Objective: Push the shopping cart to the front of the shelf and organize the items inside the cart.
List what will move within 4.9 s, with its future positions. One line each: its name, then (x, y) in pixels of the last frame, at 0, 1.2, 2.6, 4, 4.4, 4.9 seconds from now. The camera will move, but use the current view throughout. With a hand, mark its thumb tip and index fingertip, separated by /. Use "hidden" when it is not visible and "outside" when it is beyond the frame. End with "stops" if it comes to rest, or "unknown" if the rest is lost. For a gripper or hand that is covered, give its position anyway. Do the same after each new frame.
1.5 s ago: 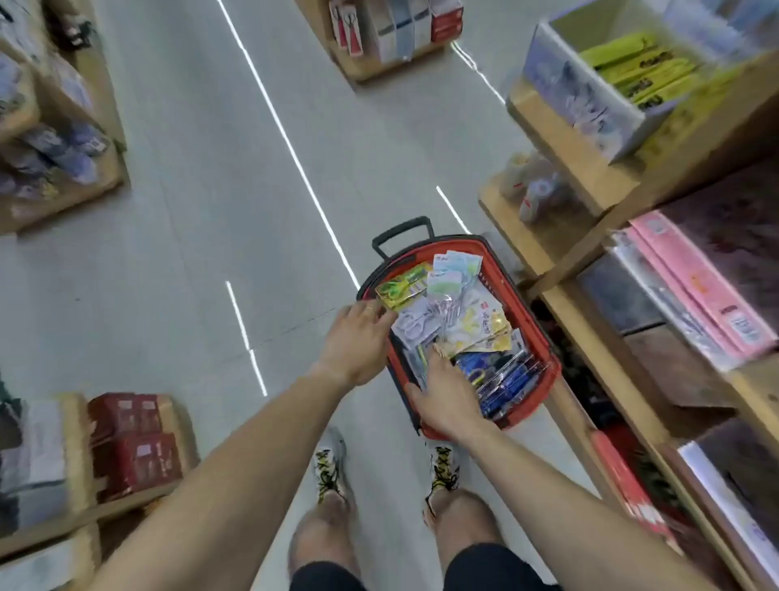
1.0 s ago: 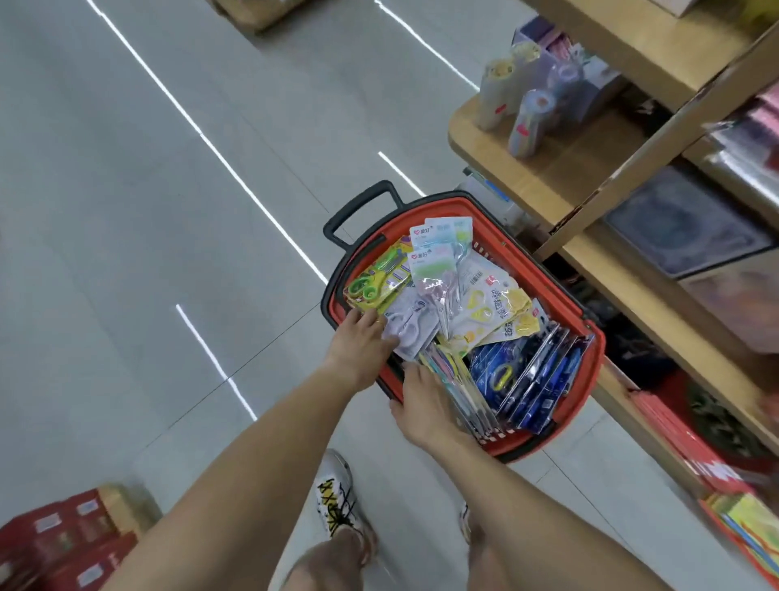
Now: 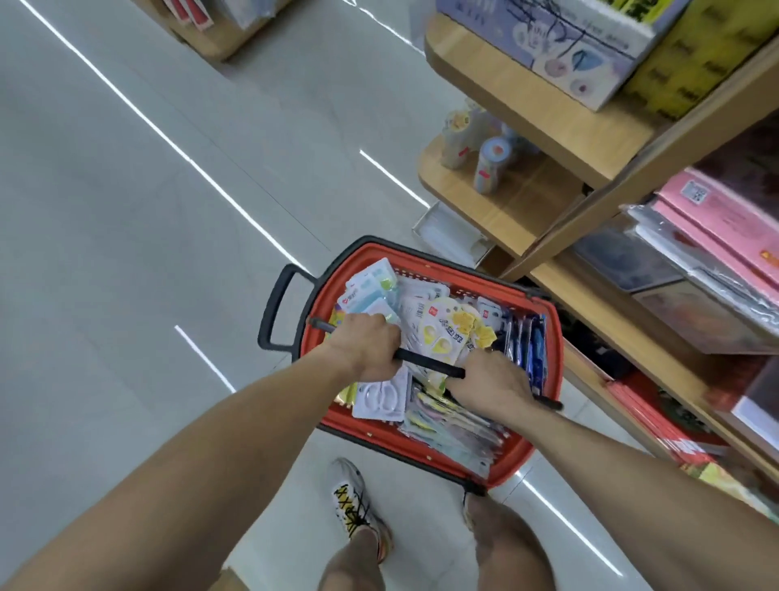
red shopping basket: (428, 366) outside outside outside outside outside

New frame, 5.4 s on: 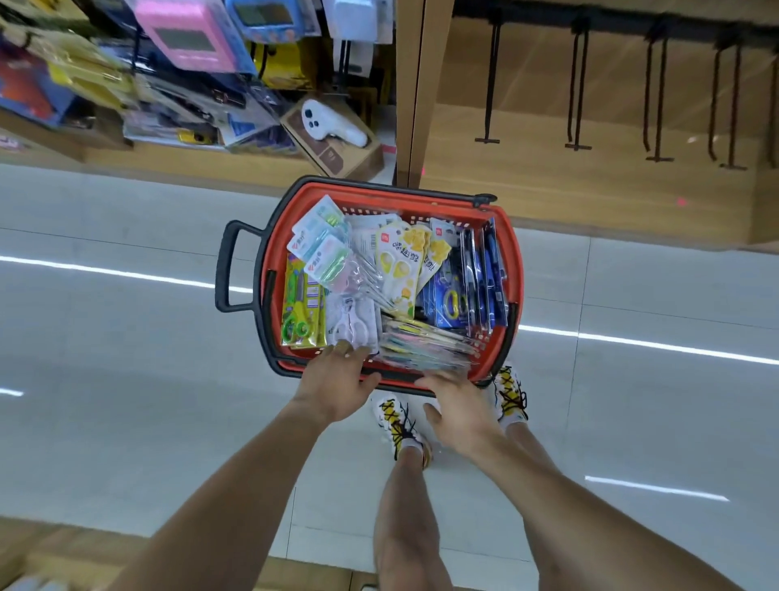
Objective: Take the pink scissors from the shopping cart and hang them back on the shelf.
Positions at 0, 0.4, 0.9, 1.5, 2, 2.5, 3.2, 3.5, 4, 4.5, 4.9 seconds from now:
left hand: (377, 371)/(367, 347) (379, 356)/(367, 336) (366, 361)/(367, 335) (367, 378)/(379, 353) (366, 373)/(380, 348) (399, 309)/(371, 289) unknown
right hand: (427, 400)/(414, 377) (428, 364)/(448, 330) (391, 364)/(406, 309) (401, 369)/(417, 318) (407, 362)/(410, 311) (376, 271)/(423, 238) unknown

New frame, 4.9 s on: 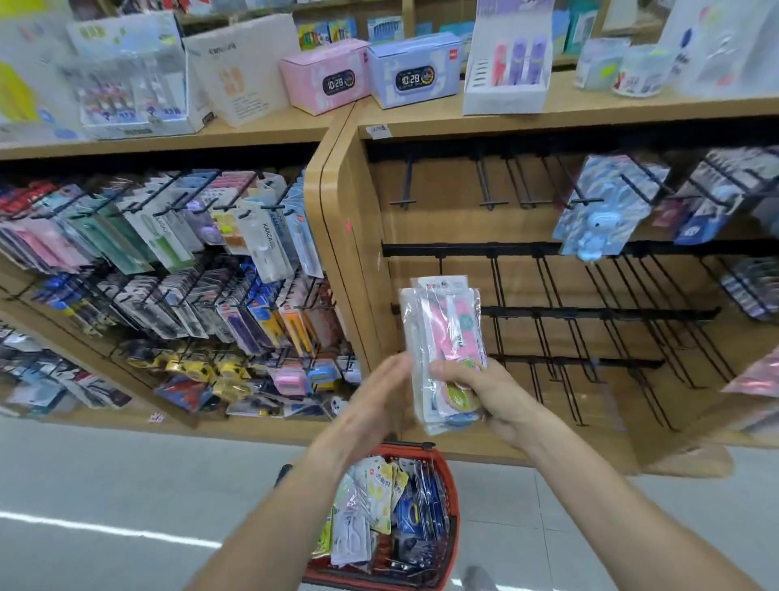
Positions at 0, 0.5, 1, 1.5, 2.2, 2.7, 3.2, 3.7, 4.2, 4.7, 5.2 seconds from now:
pink and green scissors pack: (450, 347) (649, 340) outside outside outside outside outside (734, 199) outside stops
left hand: (425, 359)/(428, 358) (608, 399)/(572, 362) (751, 352)/(701, 329) (717, 327)/(676, 326) (695, 338)/(649, 341) (717, 333)/(653, 335) (712, 322)/(652, 326) (718, 307)/(661, 308) (717, 305)/(683, 308) (678, 310)/(667, 316) (673, 313)/(664, 320)
right hand: (426, 385)/(423, 369) (565, 358)/(572, 339) (756, 309)/(749, 299) (767, 284)/(763, 275) (739, 249)/(741, 241) (735, 245)/(743, 238) (723, 239)/(726, 235) (691, 216)/(698, 217) (729, 284)/(734, 280) (756, 251)/(749, 253) (746, 229)/(750, 231)

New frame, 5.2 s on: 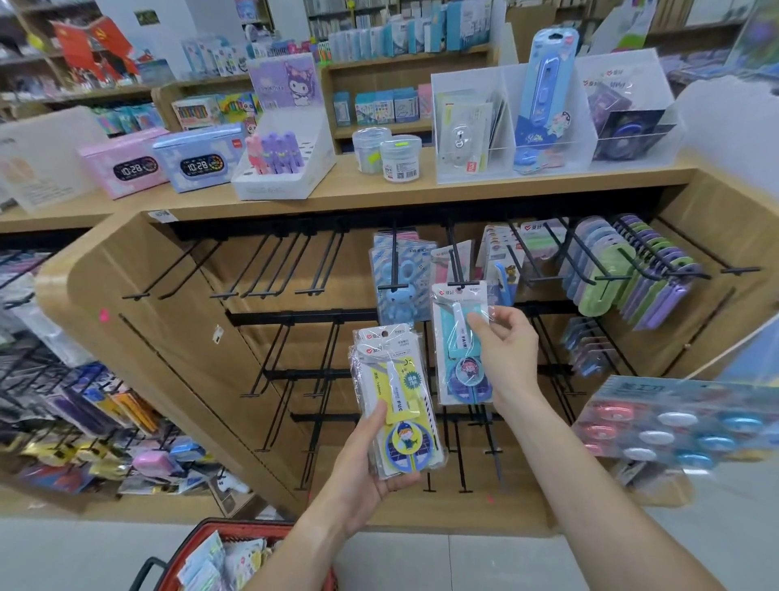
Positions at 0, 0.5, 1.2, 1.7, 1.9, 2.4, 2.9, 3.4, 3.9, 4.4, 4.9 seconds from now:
teal and blue scissors pack: (463, 344) (454, 294) (452, 274) (452, 274) (452, 274) hidden hidden hidden hidden hidden hidden
yellow and blue scissors pack: (399, 406) (406, 395) (442, 386) (462, 347) (460, 338) (451, 299) (446, 272) (446, 272) (446, 272) hidden hidden
teal and blue scissors pack: hidden hidden (406, 372) (408, 382) (399, 382) (396, 379) (409, 372) (442, 356) (458, 321) (454, 269) (454, 269)
pink and green scissors pack: hidden hidden hidden hidden hidden hidden hidden (398, 360) (399, 366) (412, 361) (445, 365)
left hand: (390, 407)/(409, 407) (398, 395)/(413, 398) (426, 384)/(437, 383) (403, 380)/(418, 384) (393, 383)/(409, 388) (391, 382)/(407, 384) (413, 373)/(424, 375) (408, 368)/(427, 375) (394, 376)/(409, 379) (407, 370)/(422, 374) (415, 366)/(437, 371)
right hand: (473, 313)/(482, 313) (462, 276)/(469, 279) (444, 362)/(456, 354) (471, 322)/(474, 320) (469, 315)/(475, 312) (462, 283)/(467, 279) (424, 363)/(443, 356) (453, 352)/(461, 347) (466, 313)/(476, 310) (472, 295)/(489, 291) (447, 357)/(460, 349)

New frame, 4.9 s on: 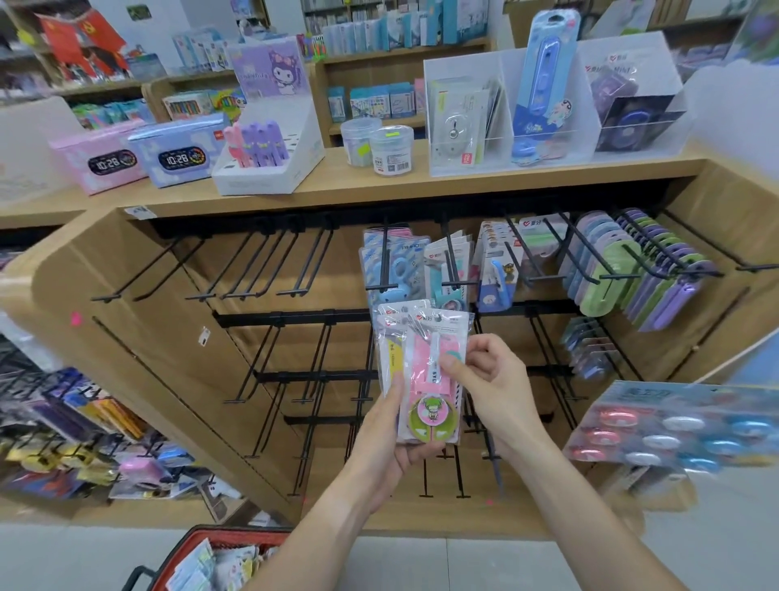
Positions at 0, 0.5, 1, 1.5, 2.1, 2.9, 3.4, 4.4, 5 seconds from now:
pink and green scissors pack: (435, 377) (454, 354) (452, 327) (446, 279) (446, 279) hidden hidden hidden hidden
yellow and blue scissors pack: (392, 359) (387, 395) (382, 396) (410, 389) (448, 354) (448, 272) (448, 272) hidden hidden
yellow and blue scissors pack: hidden hidden hidden hidden (389, 368) (410, 361) (455, 353) (450, 303) (422, 302)
left hand: (406, 373)/(430, 377) (385, 393)/(407, 398) (380, 397)/(402, 397) (411, 386)/(423, 382) (386, 381)/(404, 377) (400, 375)/(418, 370) (437, 358)/(422, 328) (444, 323)/(427, 274) (326, 411)/(319, 371)
right hand: (441, 363)/(454, 353) (465, 328)/(475, 323) (467, 303)/(477, 300) (436, 348)/(455, 342) (463, 339)/(474, 332) (474, 296)/(495, 295) (454, 345)/(472, 325) (452, 293)/(460, 270) (397, 376)/(407, 349)

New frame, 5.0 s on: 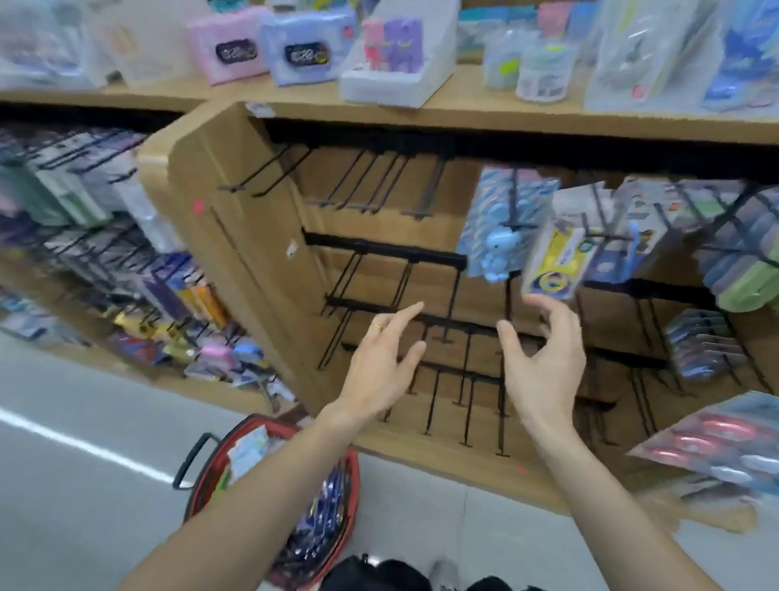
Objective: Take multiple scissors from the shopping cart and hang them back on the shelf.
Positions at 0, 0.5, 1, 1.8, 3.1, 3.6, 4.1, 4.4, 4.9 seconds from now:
pink scissors on green card: hidden (244, 468) (244, 468) (247, 461) (237, 419) (485, 374) (712, 366) (764, 331) (732, 276)
bunch of pastel carded scissors: hidden (243, 445) (243, 445) (245, 441) (219, 380) (444, 324) (591, 348) (612, 349) (642, 340)
left hand: (419, 342)/(418, 301) (230, 505)/(221, 480) (219, 523)/(209, 507) (240, 476)/(241, 470) (231, 405)/(260, 394) (482, 349)/(496, 340) (632, 334)/(633, 336) (655, 338)/(652, 339) (692, 341)/(675, 333)
right hand: (505, 324)/(524, 299) (286, 481)/(295, 452) (248, 514)/(263, 490) (250, 477)/(268, 456) (222, 452)/(224, 432) (499, 386)/(507, 382) (721, 362)/(713, 361) (773, 328)/outside (739, 275)/(740, 283)

